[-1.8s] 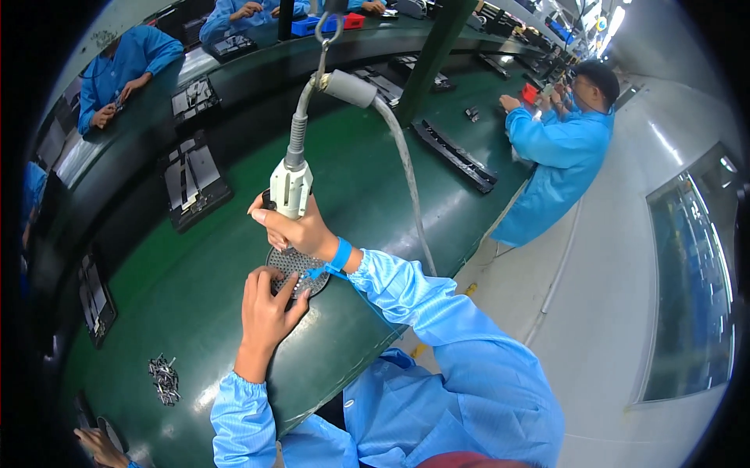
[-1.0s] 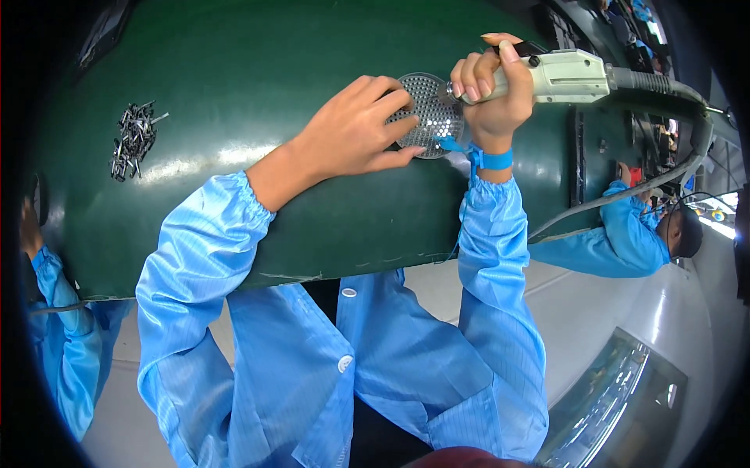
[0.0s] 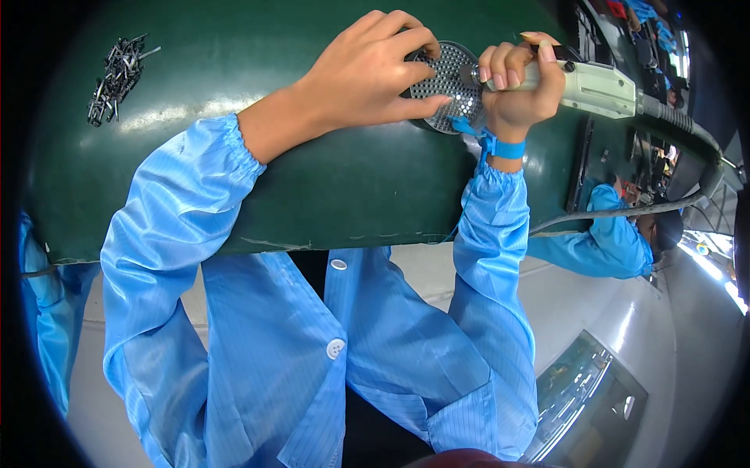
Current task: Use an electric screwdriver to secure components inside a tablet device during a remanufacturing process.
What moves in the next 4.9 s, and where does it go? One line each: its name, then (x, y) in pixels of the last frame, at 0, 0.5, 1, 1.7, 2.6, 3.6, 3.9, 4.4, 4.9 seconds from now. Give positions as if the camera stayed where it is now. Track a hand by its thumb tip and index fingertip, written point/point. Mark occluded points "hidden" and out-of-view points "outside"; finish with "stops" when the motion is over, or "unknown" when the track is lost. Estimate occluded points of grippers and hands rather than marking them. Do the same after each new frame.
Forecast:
white electric screwdriver: (580, 85) (579, 81) (603, 112) (579, 100) (576, 99) (581, 111) (582, 112) (590, 119) (583, 120)
left hand: (441, 100)/(424, 73) (444, 104)/(424, 76) (453, 118)/(437, 86) (451, 120)/(468, 67) (460, 138)/(468, 78) (462, 143)/(471, 77) (461, 145)/(471, 77) (468, 144)/(472, 82) (470, 138)/(471, 87)
right hand: (554, 54)/(524, 36) (546, 44)/(515, 26) (568, 74)/(556, 39) (553, 69)/(548, 46) (553, 69)/(544, 47) (556, 82)/(545, 58) (557, 84)/(546, 59) (563, 91)/(552, 62) (559, 92)/(548, 65)

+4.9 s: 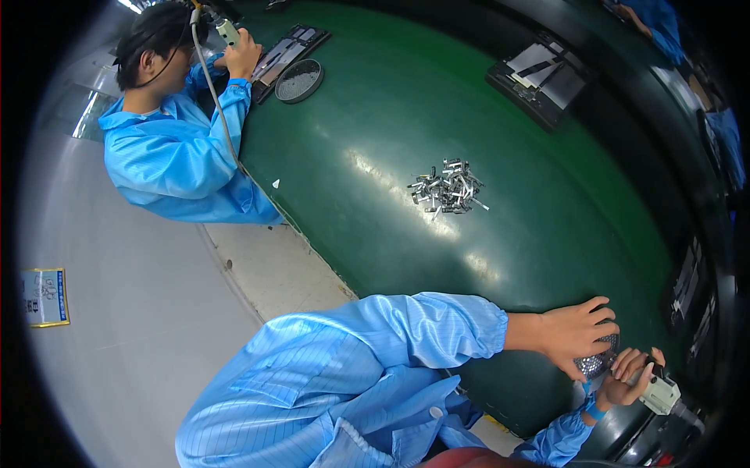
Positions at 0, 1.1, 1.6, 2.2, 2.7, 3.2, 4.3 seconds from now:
white electric screwdriver: (655, 392) (644, 388) (644, 386) (638, 391) (636, 377) (648, 378) (652, 384)
open black tablet: (684, 281) (684, 281) (684, 281) (684, 281) (664, 267) (661, 250) (510, 330)
left hand: (580, 379)/(604, 343) (591, 367)/(599, 347) (591, 364)/(596, 346) (587, 356)/(597, 345) (656, 266)/(645, 215) (676, 229)/(667, 214) (418, 204)/(416, 196)
right hand: (652, 368)/(656, 345) (640, 367)/(643, 346) (641, 363)/(637, 350) (626, 364)/(628, 354) (625, 350)/(631, 345) (636, 351)/(640, 344) (646, 357)/(645, 342)

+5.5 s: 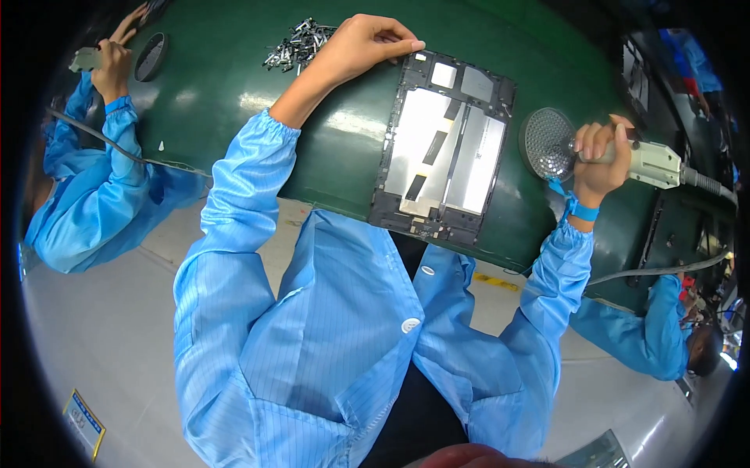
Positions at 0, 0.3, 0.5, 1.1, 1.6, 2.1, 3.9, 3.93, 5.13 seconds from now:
white electric screwdriver: (645, 163) (644, 149) (618, 60) outside outside outside (655, 108) (655, 112) (641, 148)
open black tablet: (445, 149) (449, 155) (448, 150) (440, 150) (439, 153) (442, 154) outside outside hidden
left hand: (422, 46)/(414, 40) (418, 52)/(410, 52) (409, 47)/(405, 51) (408, 42)/(412, 42) (406, 42)/(411, 41) (405, 43)/(412, 43) outside outside (446, 55)/(448, 40)
right hand: (623, 131)/(612, 115) (621, 110)/(606, 95) (574, 28)/(546, 20) outside outside outside (620, 68)/(613, 65) (621, 75)/(615, 72) (613, 115)/(596, 106)

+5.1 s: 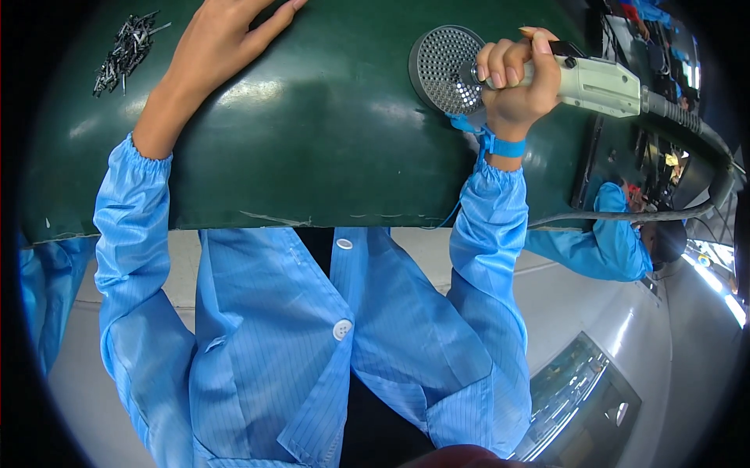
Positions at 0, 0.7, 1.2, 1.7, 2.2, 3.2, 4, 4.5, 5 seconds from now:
white electric screwdriver: (586, 84) (605, 84) (591, 88) (601, 89) (607, 98) (602, 95) (607, 96) (611, 98) hidden
open black tablet: hidden hidden outside outside (314, 115) (314, 115) (314, 115) (323, 126) (340, 144)
small metal component: hidden hidden hidden hidden hidden hidden outside (278, 9) (314, 6)
right hand: (546, 44)/(522, 33) (574, 48)/(557, 3) (544, 45)/(539, 16) (557, 46)/(548, 26) (570, 57)/(555, 34) (561, 55)/(548, 30) unknown

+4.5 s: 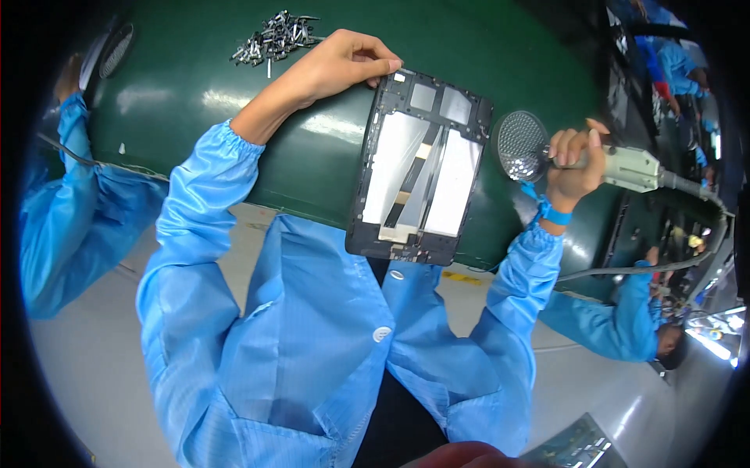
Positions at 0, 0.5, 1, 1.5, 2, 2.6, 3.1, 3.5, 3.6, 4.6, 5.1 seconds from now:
white electric screwdriver: (623, 167) (580, 36) (537, 29) (531, 32) (528, 36) (486, 12) (510, 18) (469, 38) (464, 46) (611, 70) (629, 160)
open black tablet: (420, 167) (431, 184) (417, 182) (414, 183) (415, 183) (420, 182) (428, 180) (421, 181) (425, 183) (486, 18) (481, 3)
small metal component: (403, 68) (432, 76) (416, 78) (415, 78) (414, 79) (412, 80) (423, 77) hidden hidden hidden hidden
left hand: (402, 68)/(399, 69) (423, 76)/(419, 78) (411, 73)/(414, 76) (411, 73)/(414, 79) (412, 74)/(415, 79) (415, 75)/(415, 83) (420, 73)/(419, 81) (411, 76)/(415, 76) (407, 77)/(412, 74) (437, 62)/(447, 32) (454, 3)/outside
right hand: (596, 137)/(589, 120) (525, 7)/(486, 2) (489, 4)/(453, 3) (482, 9)/(448, 7) (487, 10)/(451, 11) outside/(406, 14) outside/(427, 18) outside/(427, 18) outside/(426, 16) (585, 35)/(572, 30) (611, 131)/(602, 122)

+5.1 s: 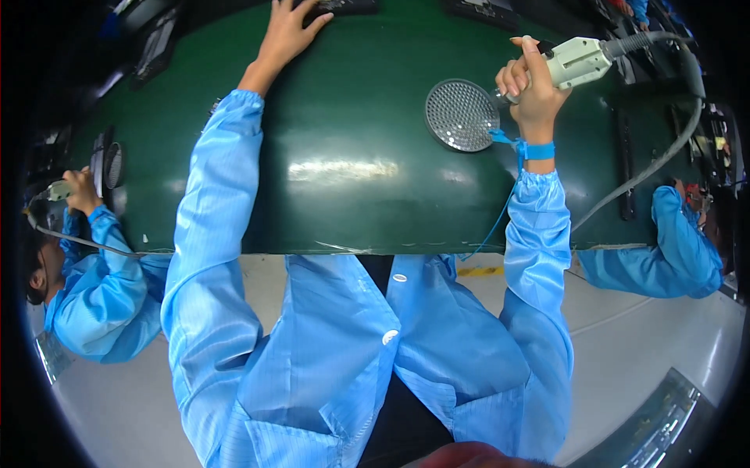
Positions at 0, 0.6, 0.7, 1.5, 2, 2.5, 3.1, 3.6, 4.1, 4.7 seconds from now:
white electric screwdriver: (570, 64) (561, 88) (560, 86) (554, 85) (585, 95) (591, 97) (581, 92) (592, 94) (594, 95) (586, 93)
open black tablet: (480, 11) hidden hidden hidden hidden hidden (364, 46) (359, 145) stops
small metal component: hidden hidden hidden hidden hidden hidden hidden hidden (232, 114) (313, 59)
left hand: (330, 16)/outside (343, 70)/(341, 54) (342, 69)/(340, 54) (339, 67)/(339, 53) outside outside outside (263, 135)/(253, 125) (229, 118)/(225, 112) (303, 63)/(303, 60)
right hand: (529, 45)/(516, 41) (521, 69)/(503, 70) (520, 68)/(502, 68) (514, 67)/(494, 71) (558, 69)/(525, 45) (543, 69)/(517, 48) (537, 67)/(514, 54) (561, 73)/(537, 59) (558, 74)/(536, 59) (550, 74)/(530, 63)

